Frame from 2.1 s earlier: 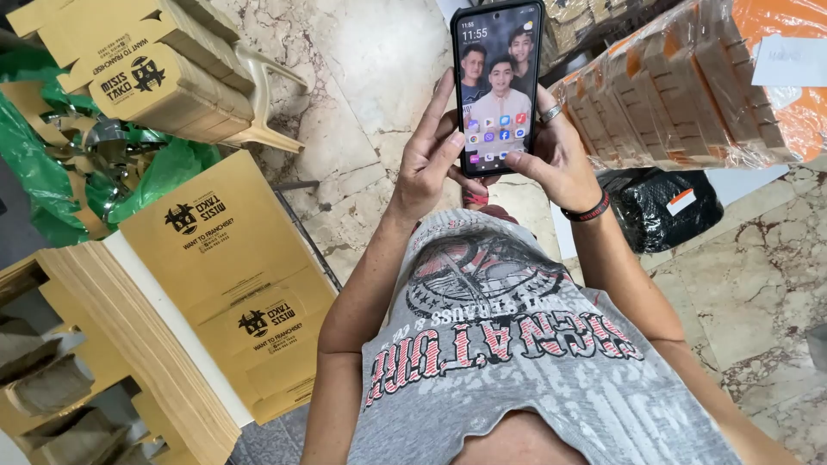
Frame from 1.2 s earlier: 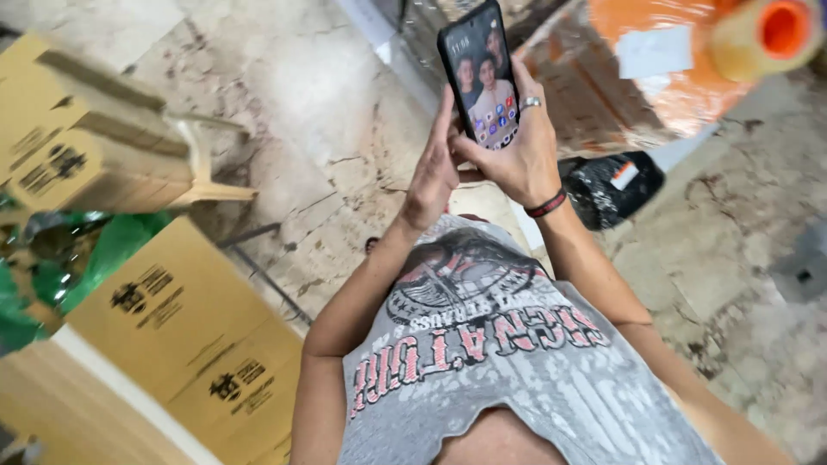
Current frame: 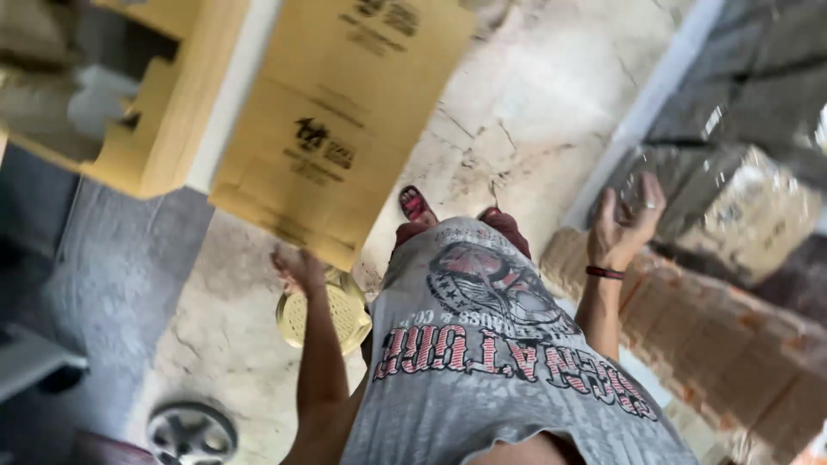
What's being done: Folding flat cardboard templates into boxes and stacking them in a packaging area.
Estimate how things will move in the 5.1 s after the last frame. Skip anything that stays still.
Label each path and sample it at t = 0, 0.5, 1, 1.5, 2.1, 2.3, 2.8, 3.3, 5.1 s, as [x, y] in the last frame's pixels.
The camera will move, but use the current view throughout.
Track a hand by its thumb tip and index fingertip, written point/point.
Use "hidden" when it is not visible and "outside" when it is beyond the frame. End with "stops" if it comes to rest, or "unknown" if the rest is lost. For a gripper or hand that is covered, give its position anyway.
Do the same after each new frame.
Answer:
bunch of flat printed cardboard templates: [346, 97] [317, 110] [318, 113] [306, 106] [301, 109] [303, 107] [307, 107] [297, 99] [230, 130]
left hand: [300, 247]/[273, 242] [332, 262]/[321, 262] [321, 260]/[319, 263] [235, 204]/[198, 198] [225, 201]/[209, 201] [224, 201]/[209, 201] [218, 194]/[207, 193] [204, 183]/[206, 181] [281, 226]/[284, 221]
right hand: [606, 189]/[644, 173] [453, 16]/[463, 6] [448, 36]/[457, 30] [446, 31]/[452, 20] [441, 27]/[447, 17] [446, 28]/[450, 16] [450, 23]/[454, 15] [449, 22]/[458, 9] unknown

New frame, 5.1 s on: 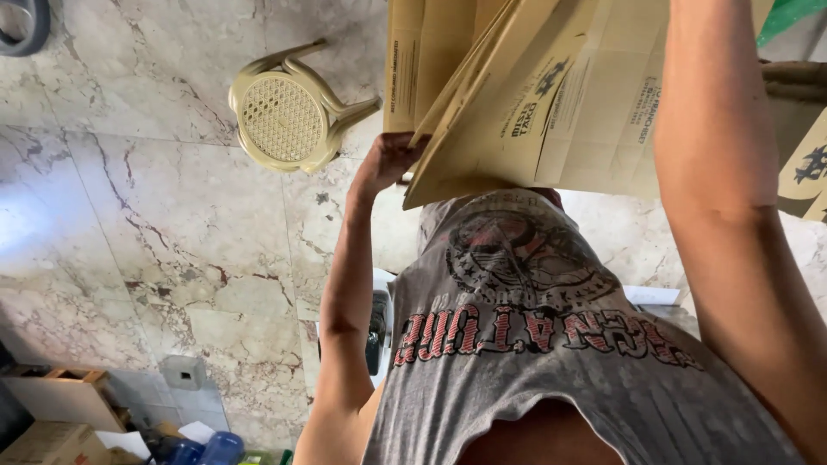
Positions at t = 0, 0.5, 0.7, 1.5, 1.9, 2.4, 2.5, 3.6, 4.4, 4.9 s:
bunch of flat printed cardboard templates: [556, 97] [552, 104] [567, 119] [584, 126] [568, 131] [557, 149] [552, 141] [564, 140] [540, 149] [559, 162]
left hand: [431, 148]/[433, 143] [369, 181]/[414, 146] [451, 186]/[468, 175] [481, 179]/[484, 166] [452, 199]/[452, 193] [562, 176]/[548, 159] [608, 166]/[594, 124] [623, 167]/[674, 133] [573, 86]/[577, 37] [544, 219]/[615, 189]

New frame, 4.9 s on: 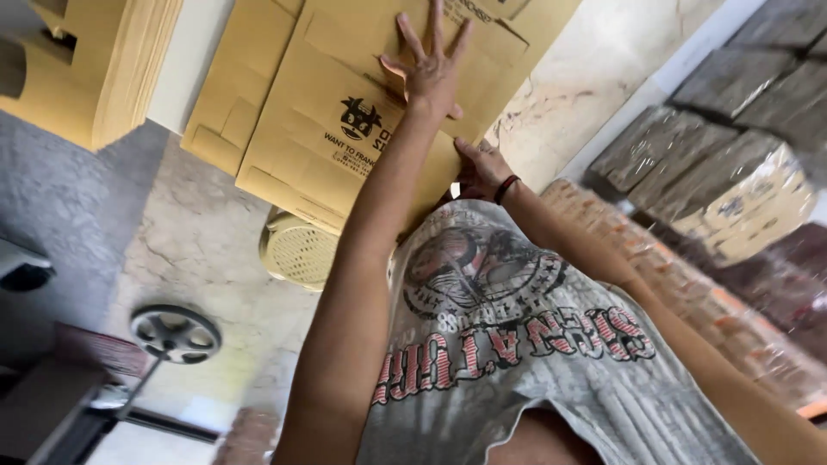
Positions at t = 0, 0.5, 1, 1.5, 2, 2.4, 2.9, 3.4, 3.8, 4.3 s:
bunch of flat printed cardboard templates: [407, 71] [410, 79] [418, 66] [420, 76] [423, 76] [424, 70] [418, 61] [418, 73] [391, 144] [365, 178]
left hand: [457, 119]/[469, 23] [457, 120]/[473, 30] [449, 102]/[479, 34] [477, 67]/[472, 20] [504, 53]/outside [483, 47]/outside [447, 35]/outside [296, 166]/[263, 147] [294, 177]/[271, 155] [396, 224]/[380, 167]
right hand: [458, 142]/[459, 151] [467, 135]/[467, 149] [494, 115]/[482, 127] [513, 67]/[495, 79] [514, 52]/[506, 57] [514, 52]/[508, 56] [506, 47]/[528, 67] [442, 197]/[436, 192] [425, 229]/[428, 217] [412, 239]/[422, 247]

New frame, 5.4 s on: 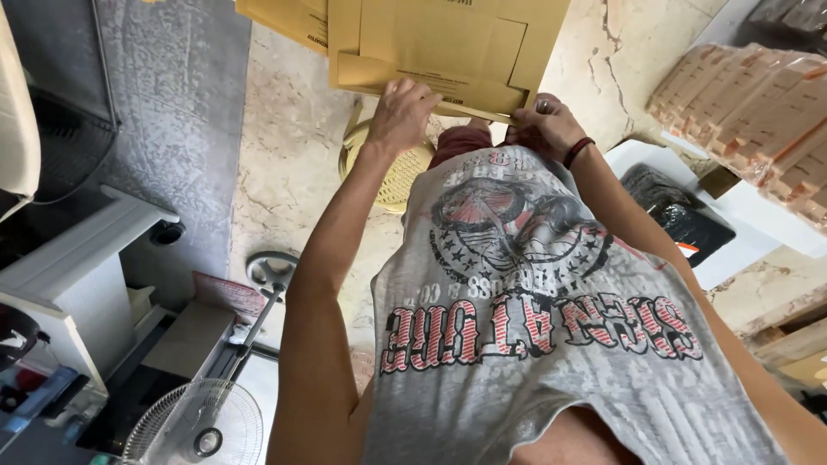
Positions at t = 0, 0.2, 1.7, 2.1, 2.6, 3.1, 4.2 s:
bunch of flat printed cardboard templates: [446, 39] [443, 41] [436, 53] [437, 53] [438, 57] [434, 58] [437, 50]
left hand: [424, 110]/[437, 102] [430, 105]/[436, 107] [427, 108]/[442, 96] [412, 91]/[424, 85] [412, 109]/[426, 98] [419, 123]/[419, 112] [438, 100]/[436, 97]
right hand: [514, 112]/[518, 113] [509, 115]/[516, 110] [511, 98]/[508, 109] stops

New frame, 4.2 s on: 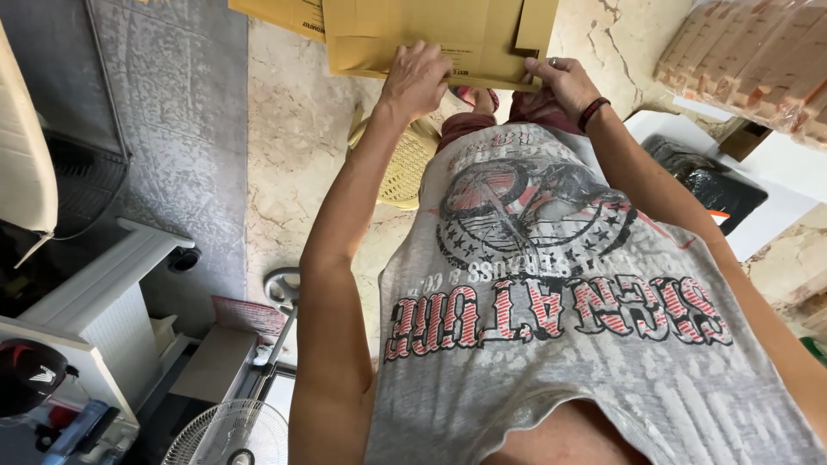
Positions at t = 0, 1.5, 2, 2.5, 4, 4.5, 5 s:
bunch of flat printed cardboard templates: [439, 28] outside outside outside outside outside outside
left hand: [445, 82]/[442, 79] [453, 51]/[453, 12] [455, 24]/outside outside outside outside outside
right hand: [524, 61]/[523, 78] [523, 54]/[524, 72] [519, 22]/[516, 29] outside/[516, 10] [508, 37]/[512, 17] [587, 30]/[587, 25] outside

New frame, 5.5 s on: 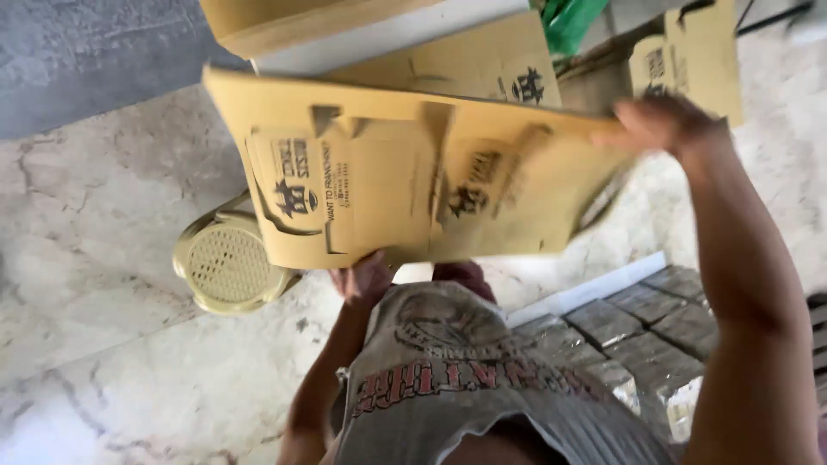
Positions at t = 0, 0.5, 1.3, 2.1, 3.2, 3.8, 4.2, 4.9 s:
bunch of flat printed cardboard templates: [426, 174] [411, 169] [421, 181] [438, 174] [444, 176] [440, 173] [443, 171] [436, 164]
left hand: [386, 250]/[376, 245] [446, 268]/[444, 267] [495, 180]/[514, 130] [554, 155]/[549, 154] [555, 157]/[549, 154] [551, 155]/[540, 150] [563, 150]/[552, 148] unknown
right hand: [586, 141]/[629, 149] [562, 169]/[563, 185] [561, 203]/[565, 213] [565, 162]/[562, 165] [568, 162]/[569, 168] [563, 155]/[559, 157] [559, 159]/[557, 151] [563, 190]/[562, 185]

